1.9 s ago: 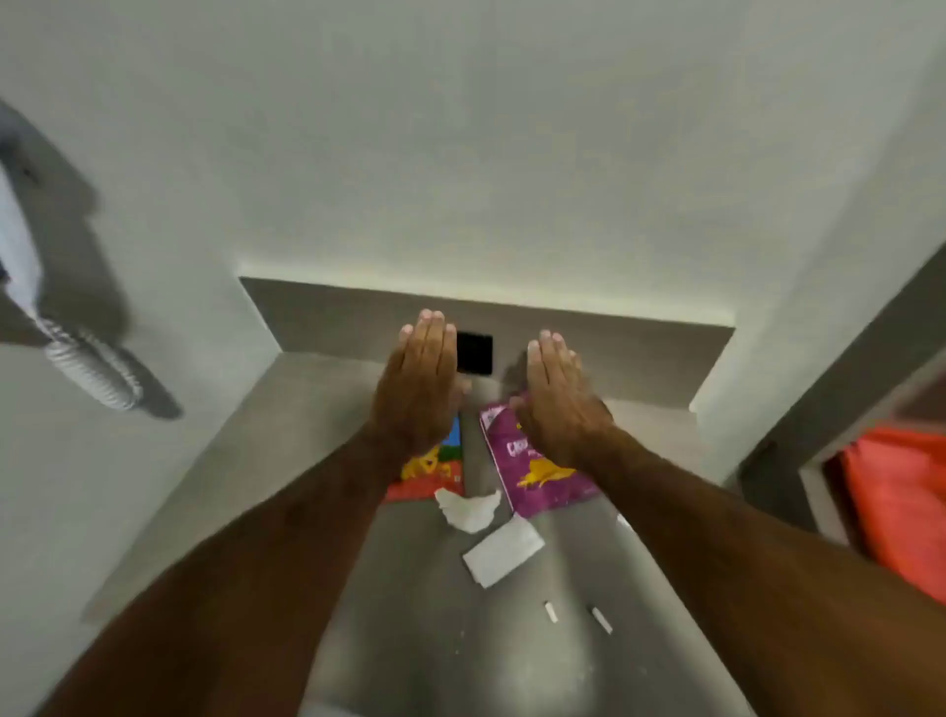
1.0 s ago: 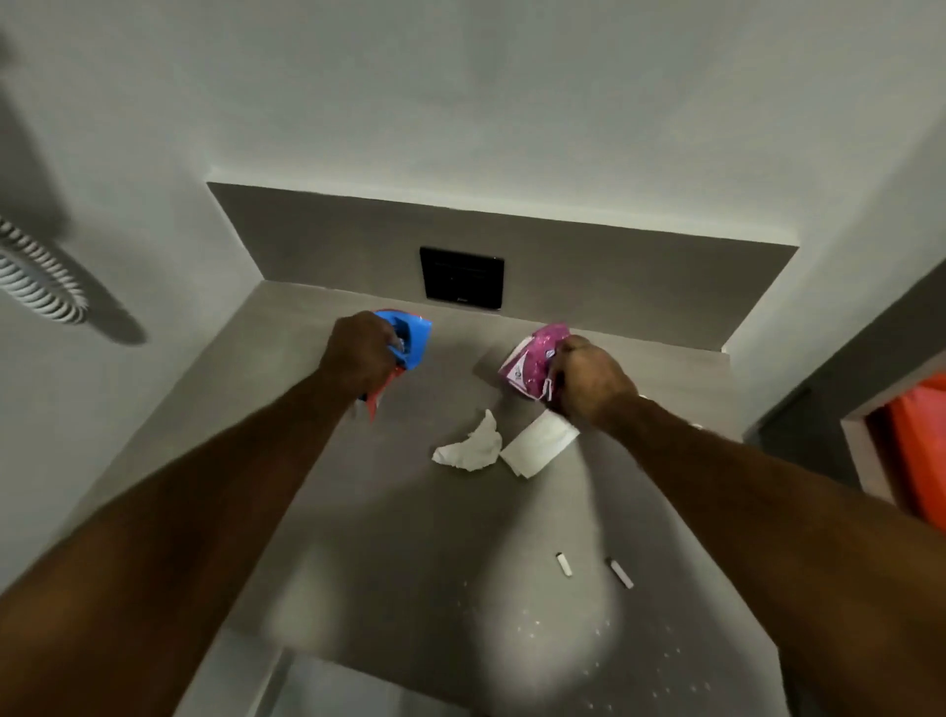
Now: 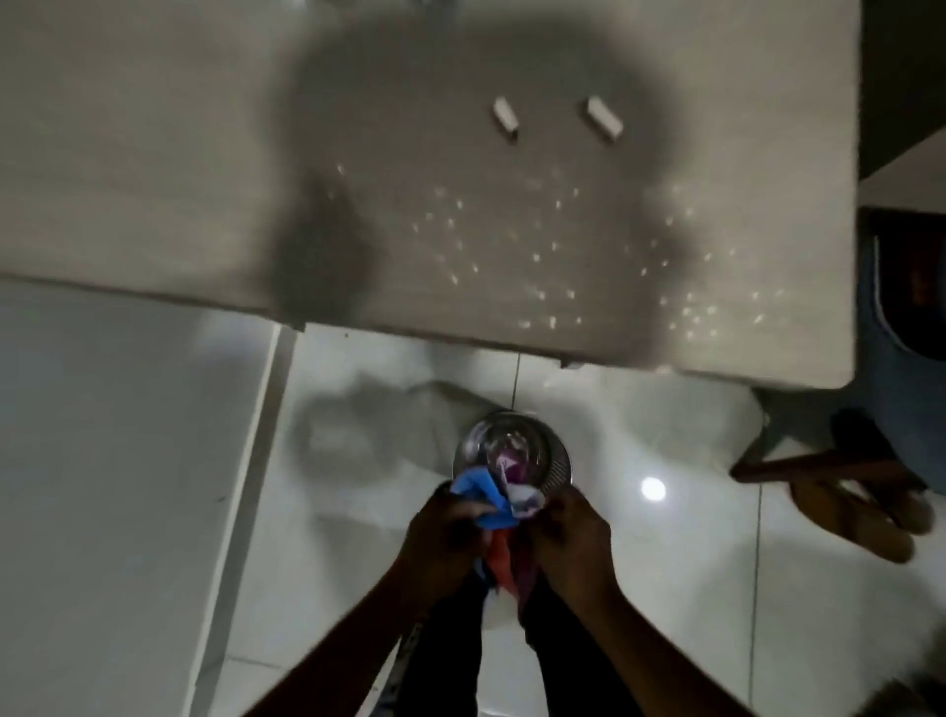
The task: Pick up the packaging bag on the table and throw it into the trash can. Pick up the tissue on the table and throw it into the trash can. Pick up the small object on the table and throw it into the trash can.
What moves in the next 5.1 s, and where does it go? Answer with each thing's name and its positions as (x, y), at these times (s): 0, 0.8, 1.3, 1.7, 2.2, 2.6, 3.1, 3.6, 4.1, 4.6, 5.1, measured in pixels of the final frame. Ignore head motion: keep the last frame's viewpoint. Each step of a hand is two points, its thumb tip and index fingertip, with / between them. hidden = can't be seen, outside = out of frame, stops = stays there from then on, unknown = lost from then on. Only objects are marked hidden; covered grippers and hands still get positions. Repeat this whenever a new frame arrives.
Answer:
blue and red snack bag: (488, 507) (487, 432) hidden hidden hidden hidden hidden hidden hidden hidden hidden
purple snack bag: (519, 485) (515, 464) (506, 473) stops
crumpled white tissue: outside outside outside outside outside (409, 68) (502, 506) (506, 456) hidden hidden hidden
folded white tissue: outside outside outside outside outside outside (498, 475) (507, 444) hidden hidden hidden
crumpled white tissue: outside outside outside outside outside outside (544, 482) (534, 453) hidden hidden hidden
longer cigarette butt: (603, 118) (603, 118) (603, 118) (603, 118) (603, 118) (603, 118) (603, 118) (603, 118) (603, 118) (598, 101) (542, 264)
left hand: (481, 538)/(492, 517) (506, 459)/(506, 446) (508, 479)/(523, 434) outside outside (402, 115)/(402, 7) (501, 495)/(498, 482) (507, 466)/(504, 424) (500, 419)/(517, 375) (485, 81)/(535, 92) (504, 265)/(524, 247)
right hand: (530, 517)/(534, 512) (531, 448)/(527, 453) (557, 497)/(545, 411) outside outside (615, 54)/(603, 22) (547, 499)/(551, 500) (538, 467)/(545, 452) (577, 459)/(577, 410) (648, 103)/(645, 108) (557, 284)/(547, 283)

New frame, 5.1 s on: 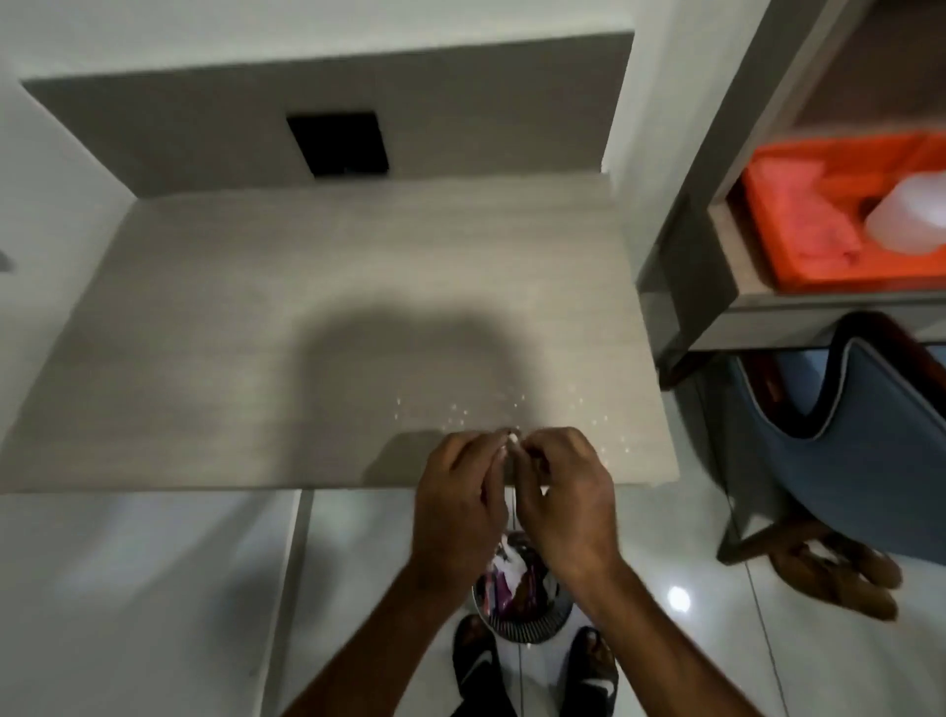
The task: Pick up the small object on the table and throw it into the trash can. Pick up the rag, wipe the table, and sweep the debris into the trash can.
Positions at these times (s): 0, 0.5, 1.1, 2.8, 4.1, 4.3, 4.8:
pink-orange rag: (809, 211) hidden hidden (813, 146) (585, 590) (596, 595) (628, 604)
perforated metal trash can: (522, 591) (522, 591) (522, 591) (522, 591) (520, 564) (513, 562) (510, 573)
left hand: (496, 450)/(503, 436) (499, 599)/(503, 601) (515, 564)/(511, 534) (638, 251)/(591, 214) (497, 580)/(498, 592) (486, 596)/(489, 598) (483, 577)/(501, 572)
right hand: (521, 453)/(516, 453) (528, 587)/(529, 590) (551, 576)/(547, 554) (827, 161)/(852, 151) (578, 559)/(576, 564) (589, 582)/(581, 560) (639, 613)/(624, 579)

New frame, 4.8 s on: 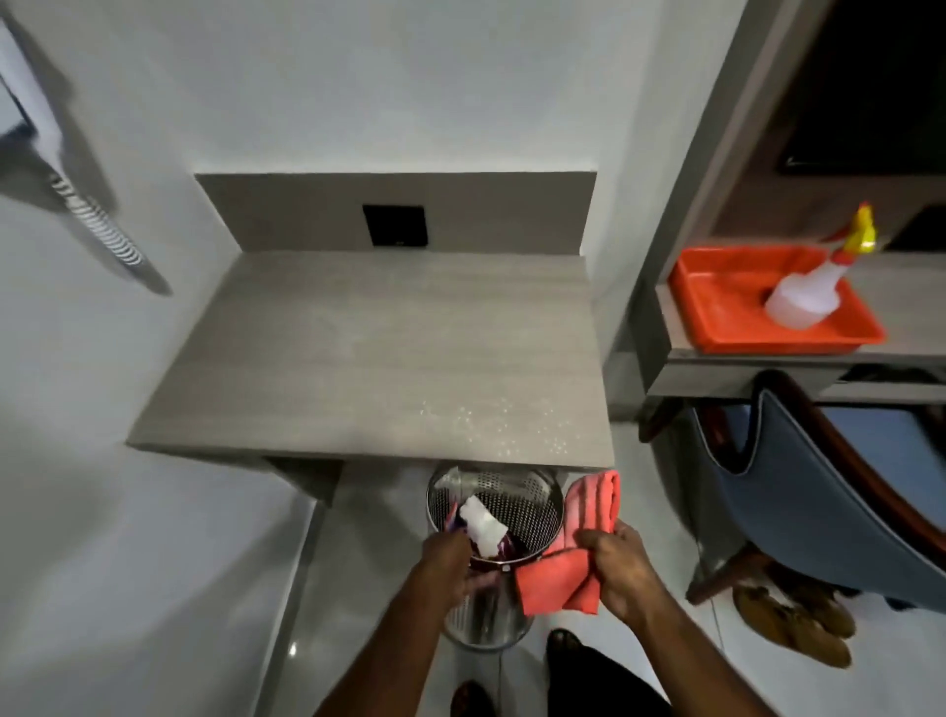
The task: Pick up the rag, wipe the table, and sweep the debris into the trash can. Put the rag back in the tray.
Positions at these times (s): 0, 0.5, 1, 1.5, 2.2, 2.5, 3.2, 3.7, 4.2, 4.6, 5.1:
pink-orange rag: (573, 550) (626, 419) (536, 415) (506, 394) (433, 464) (481, 532) (564, 587) (554, 576) (609, 501) (689, 398) (772, 295)
perforated metal trash can: (494, 532) (528, 512) (509, 485) (464, 478) (398, 508) (423, 518) (526, 566) (539, 560) (539, 560) (539, 560) hidden
left hand: (475, 527)/(487, 529) (498, 532)/(507, 526) (482, 555)/(491, 546) (454, 535)/(459, 541) (411, 554)/(415, 566) (425, 559)/(418, 573) (508, 617)/(501, 612) (512, 574)/(511, 592) (597, 504)/(582, 506) (681, 352)/(698, 362) (729, 239)/(753, 236)
right hand: (578, 550)/(571, 529) (633, 398)/(627, 381) (496, 434)/(489, 415) (507, 389)/(501, 367) (410, 483)/(386, 469) (498, 545)/(482, 517) (567, 584)/(564, 567) (562, 586)/(552, 567) (586, 553)/(614, 503) (678, 430)/(697, 385) (779, 327)/(817, 313)

